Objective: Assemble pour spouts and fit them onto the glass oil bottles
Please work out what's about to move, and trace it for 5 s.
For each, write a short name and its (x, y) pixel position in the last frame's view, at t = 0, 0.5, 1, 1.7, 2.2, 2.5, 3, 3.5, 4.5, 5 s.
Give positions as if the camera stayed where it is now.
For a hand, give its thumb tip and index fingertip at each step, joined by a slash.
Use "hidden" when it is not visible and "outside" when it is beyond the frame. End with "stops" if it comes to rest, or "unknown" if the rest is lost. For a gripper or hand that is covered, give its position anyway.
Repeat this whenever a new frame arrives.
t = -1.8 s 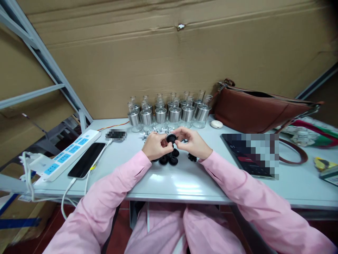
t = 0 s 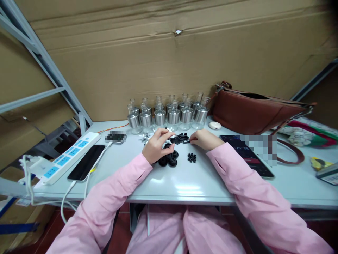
pour spout with black collar: (170, 138) (172, 139) (176, 136) (174, 135) (175, 135) (175, 135) (176, 140) (176, 144) (181, 146) (183, 144)
black spout lever: (186, 142) (187, 144) (182, 124) (176, 128) (177, 128) (178, 129) (178, 132) (176, 136) (177, 139) (178, 137)
left hand: (172, 143)/(176, 135) (173, 144)/(179, 137) (172, 145)/(181, 140) (170, 144)/(179, 138) (168, 145)/(178, 138) (168, 146)/(177, 139) (171, 148)/(175, 141) (172, 151)/(174, 145) (174, 139)/(177, 139) (174, 139)/(175, 138)
right hand: (192, 142)/(191, 144) (192, 143)/(192, 146) (182, 128)/(186, 128) (179, 134)/(182, 132) (179, 135)/(179, 130) (182, 132)/(180, 131) (180, 129)/(175, 133) (176, 134)/(174, 144) (176, 136)/(178, 151) (178, 130)/(178, 151)

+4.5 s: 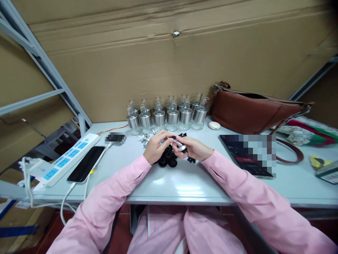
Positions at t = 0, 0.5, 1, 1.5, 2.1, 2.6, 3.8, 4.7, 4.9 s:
pour spout with black collar: (181, 147) (182, 145) (183, 146) (183, 145) (183, 147) (184, 147) (195, 132) (194, 127) (192, 127)
black spout lever: (176, 139) (178, 138) (178, 140) (178, 138) (177, 141) (178, 141) (192, 127) (191, 120) (190, 119)
glass oil bottle with steel sleeve: (134, 122) (134, 122) (134, 122) (134, 122) (134, 122) (134, 122) (132, 121) (172, 154) (184, 169)
left hand: (174, 140)/(176, 139) (173, 139)/(174, 138) (173, 142)/(177, 140) (176, 141)/(178, 138) (176, 142)/(178, 143) (175, 141)/(177, 141) (138, 122)/(125, 114) (184, 159)/(174, 141) (196, 182)/(186, 157)
right hand: (176, 136)/(177, 151) (177, 130)/(177, 152) (174, 134)/(178, 152) (176, 130)/(179, 151) (174, 136)/(181, 152) (174, 136)/(183, 148) (190, 119)/(192, 133) (195, 117)/(193, 122) (194, 118)/(192, 126)

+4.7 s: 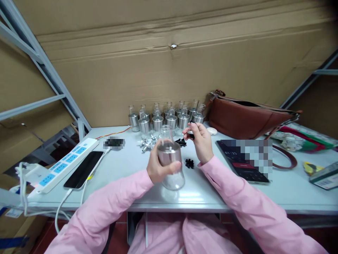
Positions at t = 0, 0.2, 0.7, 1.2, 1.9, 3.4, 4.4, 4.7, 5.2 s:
pour spout with black collar: (191, 133) (189, 133) (187, 135) (186, 131) (179, 126) (190, 141) (155, 115) (113, 105) (129, 111)
black spout lever: (188, 127) (188, 125) (185, 128) (190, 127) hidden (195, 129) (153, 104) (110, 98) (127, 106)
glass oil bottle with steel sleeve: (170, 159) (181, 175) (184, 175) (185, 176) (186, 177) (182, 176) (162, 149) (123, 125) (133, 124)
left hand: (181, 164)/(172, 146) (193, 188)/(183, 162) (196, 189)/(186, 161) (196, 190)/(187, 162) (198, 191)/(190, 164) (195, 186)/(186, 162) (165, 147)/(161, 133) (130, 118)/(116, 113) (136, 127)/(128, 117)
right hand: (192, 123)/(190, 128) (191, 124)/(189, 131) (187, 127)/(189, 125) (191, 127)/(188, 123) (186, 128)/(190, 126) (196, 131)/(195, 127) (216, 128)/(220, 115) (198, 132)/(200, 121) (186, 132)/(185, 124)

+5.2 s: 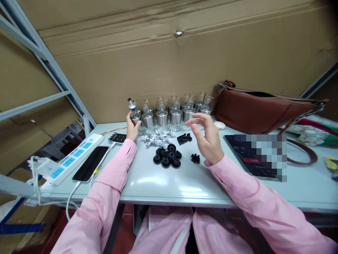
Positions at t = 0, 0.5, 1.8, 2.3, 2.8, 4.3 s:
silver-white spout body: hidden hidden hidden (161, 132) (175, 142) (178, 143)
left hand: (140, 122)/(132, 112) (152, 126)/(157, 121) (154, 130)/(156, 130) (159, 133)/(161, 132) (170, 141)/(173, 141) (173, 144)/(176, 146)
right hand: (192, 125)/(191, 117) (177, 141)/(172, 143) (185, 135)/(182, 137) (186, 135)/(182, 136) (182, 140)/(179, 137) (190, 155)/(190, 155)

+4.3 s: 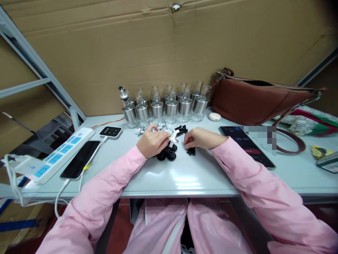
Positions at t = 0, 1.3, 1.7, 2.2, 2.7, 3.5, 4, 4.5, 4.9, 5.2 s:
silver-white spout body: (173, 136) (173, 135) (173, 136) (173, 137) (173, 138) (179, 127) (176, 135) (183, 125) (179, 129) (179, 129)
small black spout cap: hidden (178, 130) (179, 131) (180, 131) (180, 131) (185, 119) (180, 128) (188, 118) (184, 123) (185, 122)
black round spout collar: hidden hidden hidden hidden hidden (163, 147) (161, 127) (165, 128) (167, 128) (168, 127)
left hand: (168, 137)/(171, 139) (166, 138)/(169, 138) (167, 138)/(170, 138) (166, 138)/(170, 138) (167, 138)/(170, 140) (169, 152)/(166, 147) (158, 132)/(161, 126) (163, 133)/(165, 129) (161, 132)/(169, 128) (163, 131)/(166, 128)
right hand: (185, 148)/(185, 148) (180, 133)/(180, 129) (180, 133)/(178, 129) (181, 130)/(171, 131) (180, 130)/(173, 132) (184, 118)/(179, 122) (178, 128)/(178, 134) (186, 117)/(181, 121) (183, 122)/(178, 125) (184, 121)/(179, 123)

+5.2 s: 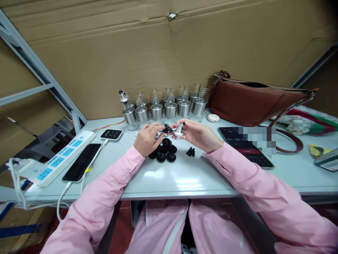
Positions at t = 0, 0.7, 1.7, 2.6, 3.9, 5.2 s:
silver-white spout body: (178, 131) (185, 118) (175, 127) (175, 130) (175, 132) (169, 136)
small black spout cap: (184, 123) (192, 113) (184, 124) (182, 126) hidden hidden
black round spout collar: (167, 129) (169, 130) (170, 132) (171, 135) (171, 135) (169, 140)
left hand: (163, 133)/(165, 130) (164, 134)/(164, 133) (166, 137)/(171, 124) (165, 137)/(173, 129) (168, 139)/(164, 134) (167, 145)/(163, 144)
right hand: (183, 123)/(178, 125) (192, 111)/(186, 114) (184, 123)/(177, 122) (182, 126)/(176, 124) (174, 135)/(175, 131) (174, 144)/(171, 136)

